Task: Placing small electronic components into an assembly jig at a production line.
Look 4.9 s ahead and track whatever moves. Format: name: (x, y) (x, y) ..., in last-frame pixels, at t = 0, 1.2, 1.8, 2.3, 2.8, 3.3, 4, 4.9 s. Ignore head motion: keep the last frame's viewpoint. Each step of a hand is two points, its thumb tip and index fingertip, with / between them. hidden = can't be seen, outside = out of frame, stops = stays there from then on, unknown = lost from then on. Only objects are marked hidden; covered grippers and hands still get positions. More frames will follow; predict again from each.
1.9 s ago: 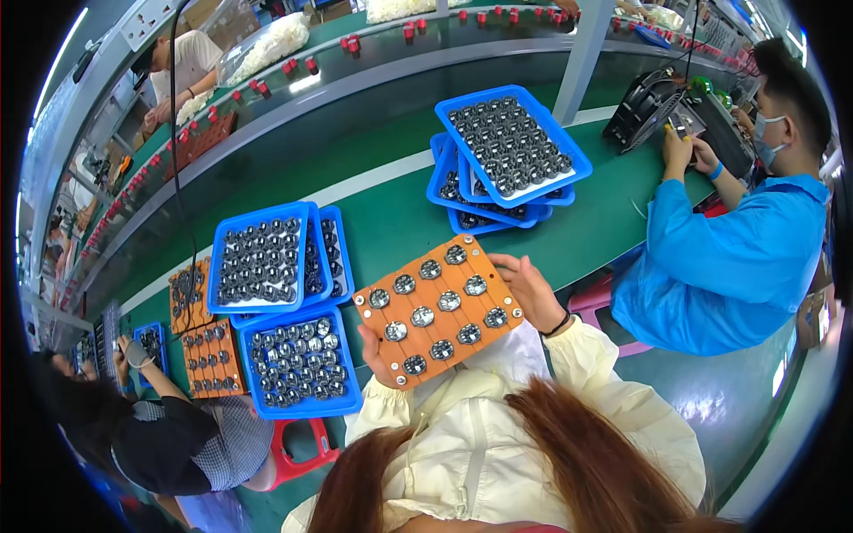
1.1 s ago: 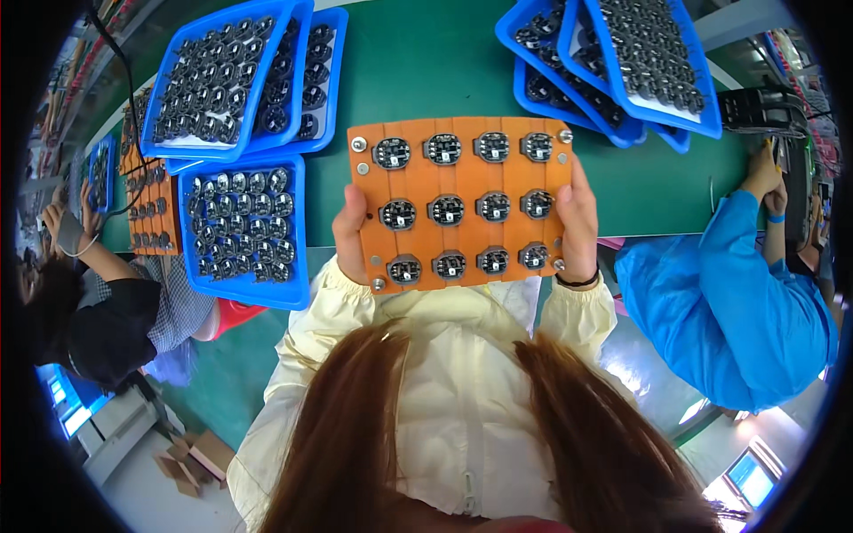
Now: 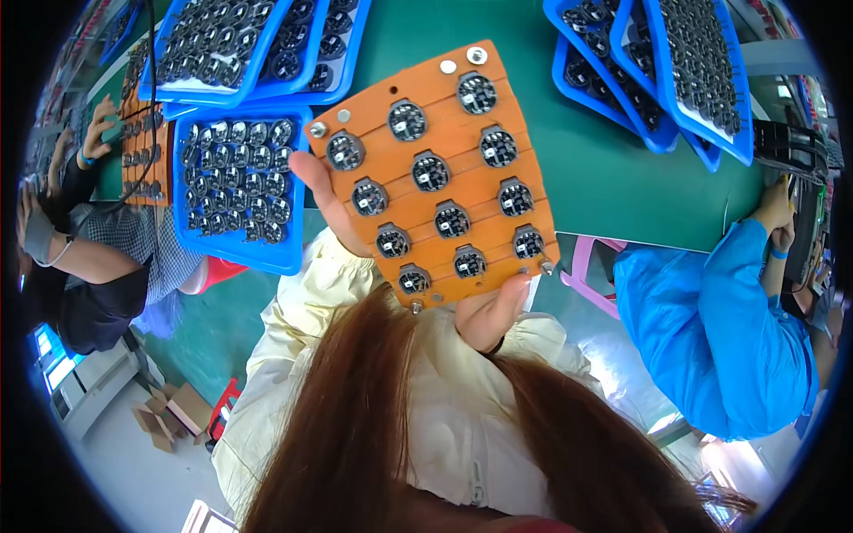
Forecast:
orange assembly jig with twelve round components: (436, 184) (432, 178) (436, 173) (437, 171) (442, 195) (433, 200) (440, 203) (442, 200)
left hand: (294, 160)/(389, 107) (305, 150)/(413, 91) unknown
right hand: (531, 284)/(530, 230) (520, 92)/(519, 77) (524, 108)/(522, 91) (525, 106)/(529, 74) (528, 116)/(530, 87) (523, 117)/(523, 93) (520, 120)/(517, 90) (518, 109)/(516, 91)

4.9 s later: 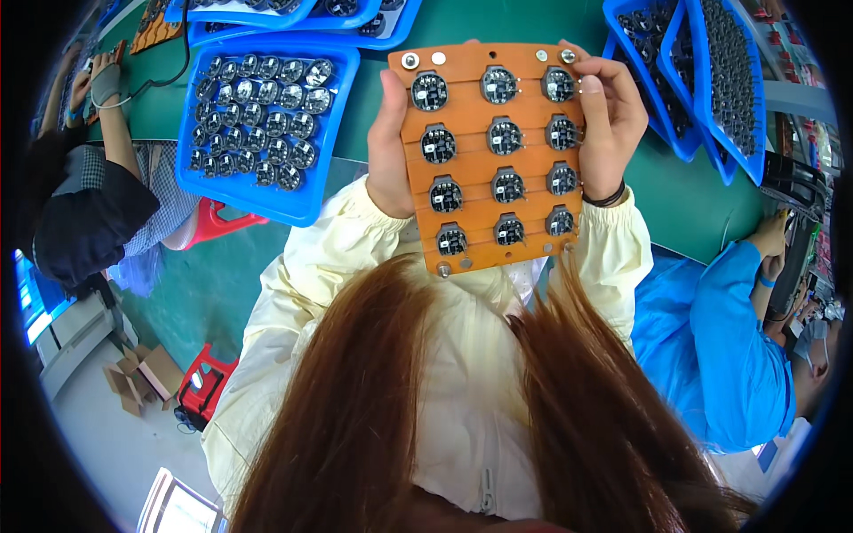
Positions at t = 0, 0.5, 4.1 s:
right hand: (581, 79)/(581, 63) (570, 76)/(570, 89) (572, 162)/(593, 179)

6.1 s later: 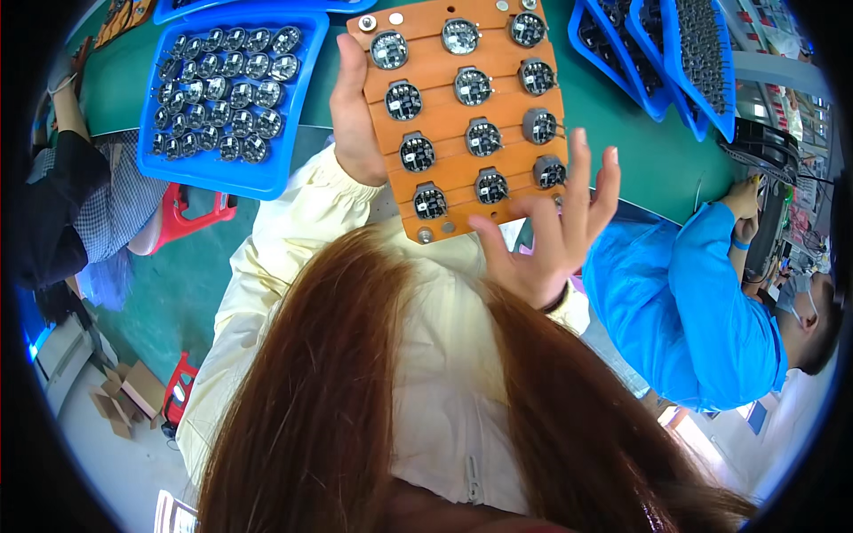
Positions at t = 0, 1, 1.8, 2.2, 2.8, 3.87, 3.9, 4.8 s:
orange assembly jig with twelve round components: (467, 113) hidden hidden hidden (405, 117) (410, 106) (412, 105) (395, 107)
right hand: (488, 204)/(531, 204) (541, 187)/(563, 223) (404, 219)/(431, 238) (387, 212)/(420, 227) (379, 167)/(395, 177) (461, 127)/(476, 158) (462, 128)/(477, 159) (431, 92)/(464, 106)

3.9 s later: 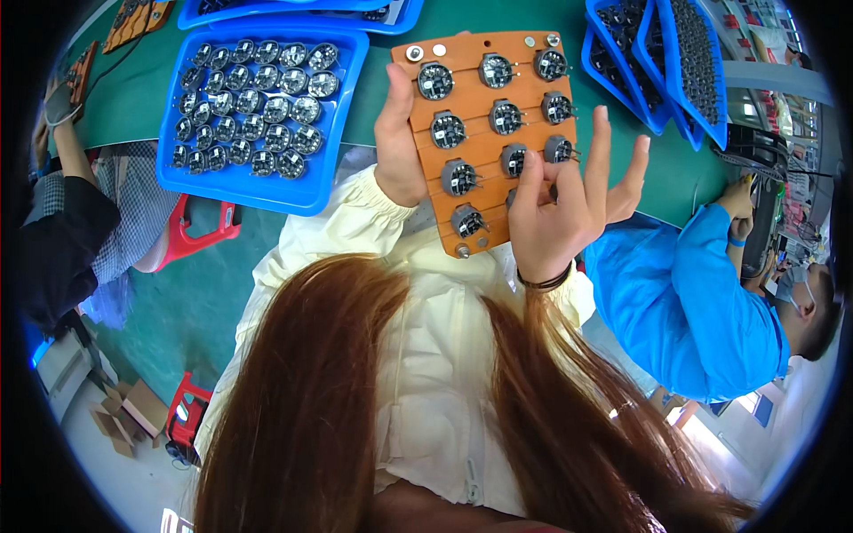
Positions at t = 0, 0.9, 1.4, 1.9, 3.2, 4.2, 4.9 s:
orange assembly jig with twelve round components: (493, 133) (485, 135) (484, 132) (485, 143) (452, 125) (439, 151) (445, 172)
left hand: (381, 61)/(468, 45) (374, 58)/(464, 40) (373, 56)/(467, 36) (371, 65)/(466, 42) (352, 59)/(439, 32) (338, 79)/(424, 45) (323, 83)/(426, 39)
right hand: (533, 156)/(544, 180) (521, 129)/(545, 141) (519, 110)/(532, 133) (511, 70)/(534, 71) (424, 124)/(453, 106) (396, 87)/(421, 96) (427, 120)/(463, 117)

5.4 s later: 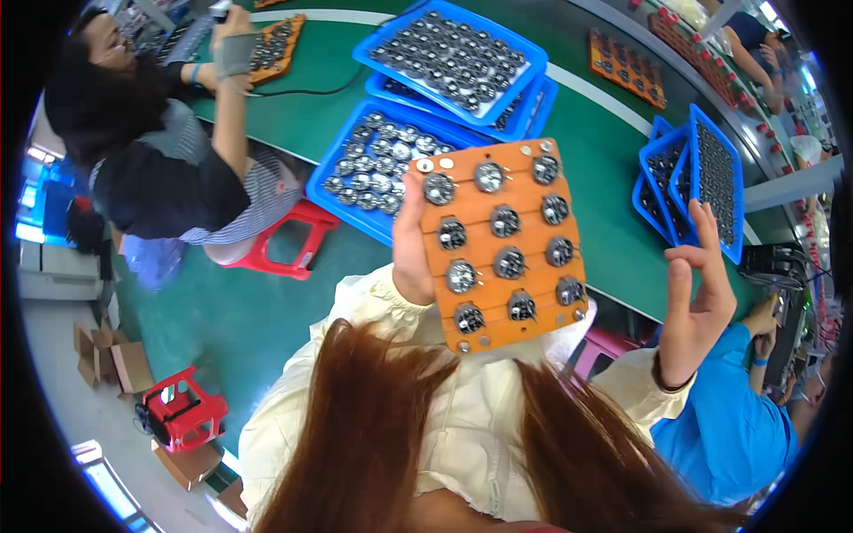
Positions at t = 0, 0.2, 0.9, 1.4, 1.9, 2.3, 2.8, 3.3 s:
orange assembly jig with twelve round components: (501, 244) (372, 298) (311, 392) (296, 271) (310, 209) (220, 159) (201, 69) (224, 20)
left hand: (406, 172)/(492, 158) (257, 267)/(340, 226) (197, 301)/(271, 302) (182, 258)/(251, 216) (245, 367)/(255, 238) (171, 268)/(188, 194) (131, 126)/(160, 89) (160, 53)/(189, 35)
right hand: (676, 260)/(674, 258) (643, 358)/(641, 353) (398, 315)/(347, 308) (413, 222)/(377, 210) (429, 222)/(404, 188) (291, 178)/(295, 149) (242, 61)/(246, 53) outside

